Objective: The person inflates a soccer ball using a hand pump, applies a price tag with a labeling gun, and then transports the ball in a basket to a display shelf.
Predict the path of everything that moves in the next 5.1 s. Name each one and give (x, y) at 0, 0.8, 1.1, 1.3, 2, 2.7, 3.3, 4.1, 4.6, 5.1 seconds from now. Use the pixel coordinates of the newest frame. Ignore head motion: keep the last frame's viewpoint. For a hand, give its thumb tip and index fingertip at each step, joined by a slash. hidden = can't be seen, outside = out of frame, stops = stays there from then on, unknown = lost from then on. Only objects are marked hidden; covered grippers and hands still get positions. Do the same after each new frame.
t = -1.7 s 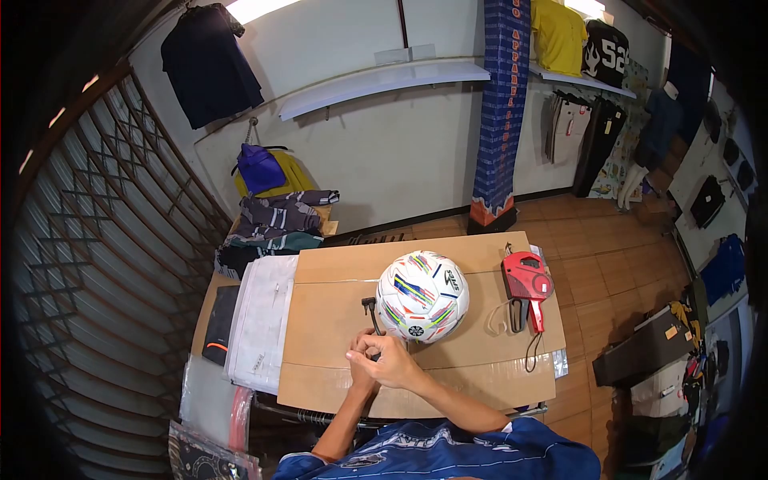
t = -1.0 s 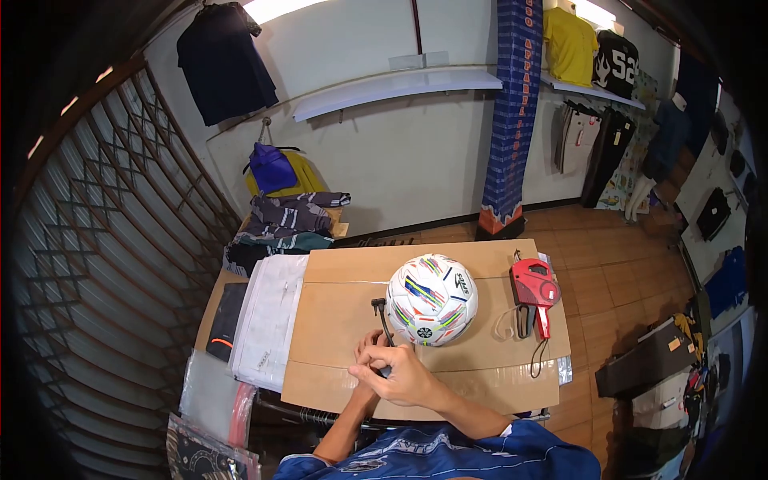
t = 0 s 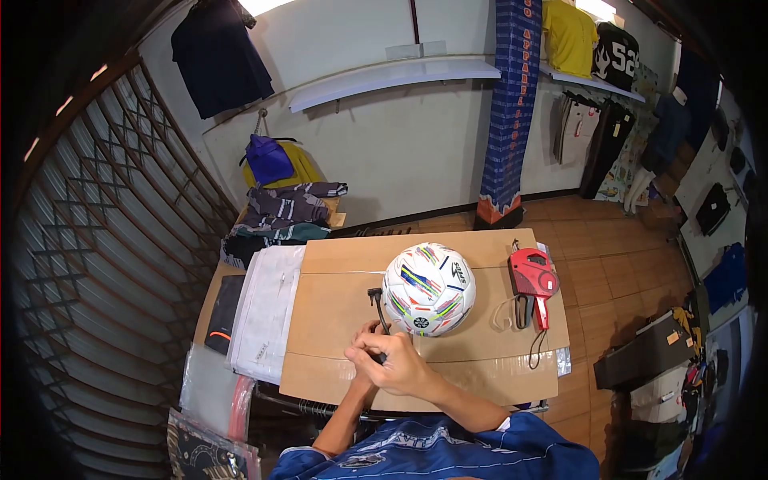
right hand: (348, 352)/(356, 355) (350, 372)/(362, 373) (352, 347)/(361, 354) (358, 340)/(366, 347) (351, 364)/(361, 365) (350, 362)/(364, 361) (357, 347)/(367, 351) (357, 360)/(364, 362) (356, 352)/(365, 353) (352, 351)/(371, 356)

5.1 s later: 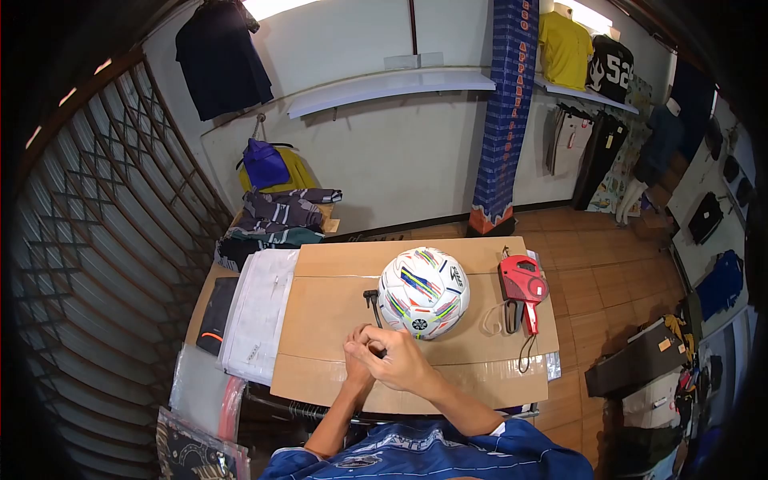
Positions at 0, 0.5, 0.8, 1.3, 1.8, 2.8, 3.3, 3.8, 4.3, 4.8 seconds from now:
black hand pump with hose: (377, 350) (371, 351) (380, 363) (373, 352) (378, 366) (376, 363) (373, 351) stops
right hand: (347, 347)/(365, 353) (348, 349)/(364, 356) (349, 365)/(365, 366) (350, 348)/(361, 351) (339, 368)/(354, 365) (337, 365)/(354, 365) (347, 347)/(359, 352) (344, 352)/(359, 355) (352, 343)/(364, 350) (346, 347)/(360, 352)

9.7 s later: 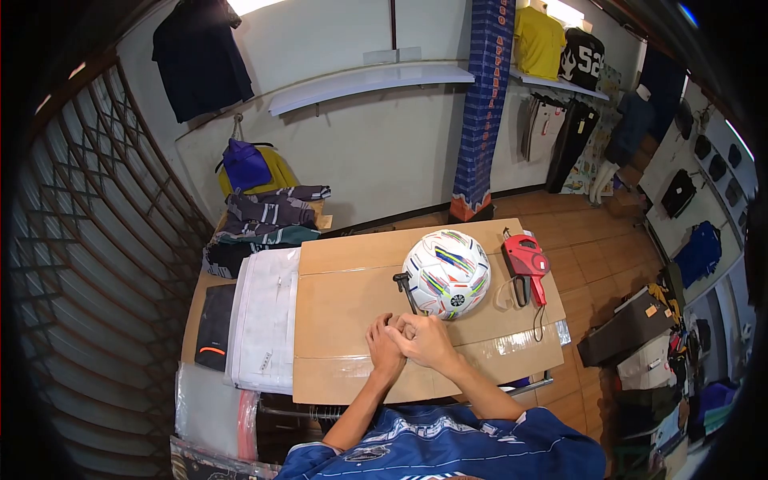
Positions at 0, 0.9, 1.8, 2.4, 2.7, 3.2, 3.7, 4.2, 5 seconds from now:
right hand: (389, 329)/(400, 332) (391, 328)/(400, 329) (392, 325)/(402, 328) (401, 327)/(413, 331) (397, 322)/(407, 326) (391, 327)/(401, 330) (402, 320)/(412, 323) stops

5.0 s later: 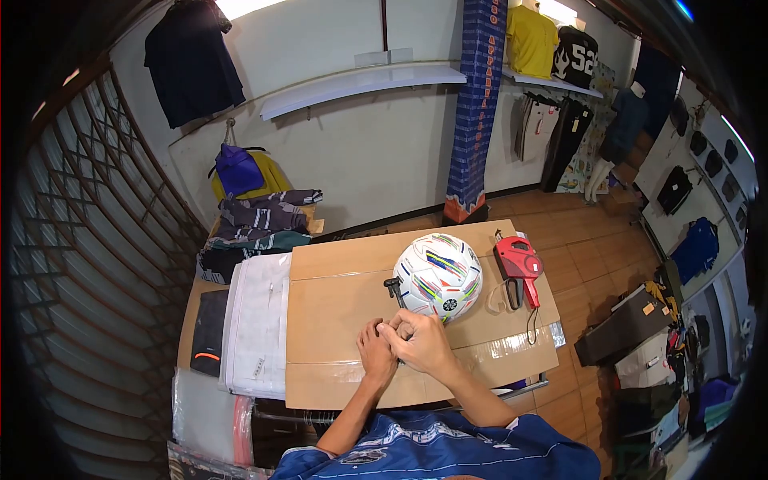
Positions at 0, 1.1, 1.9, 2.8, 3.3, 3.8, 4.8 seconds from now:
black hand pump with hose: (402, 336) (399, 334) (419, 349) (402, 346) (401, 343) (399, 337) (391, 342)
right hand: (383, 327)/(393, 331) (379, 327)/(390, 331) (389, 345)/(401, 346) (377, 343)/(387, 344) (376, 338)/(386, 340) stops

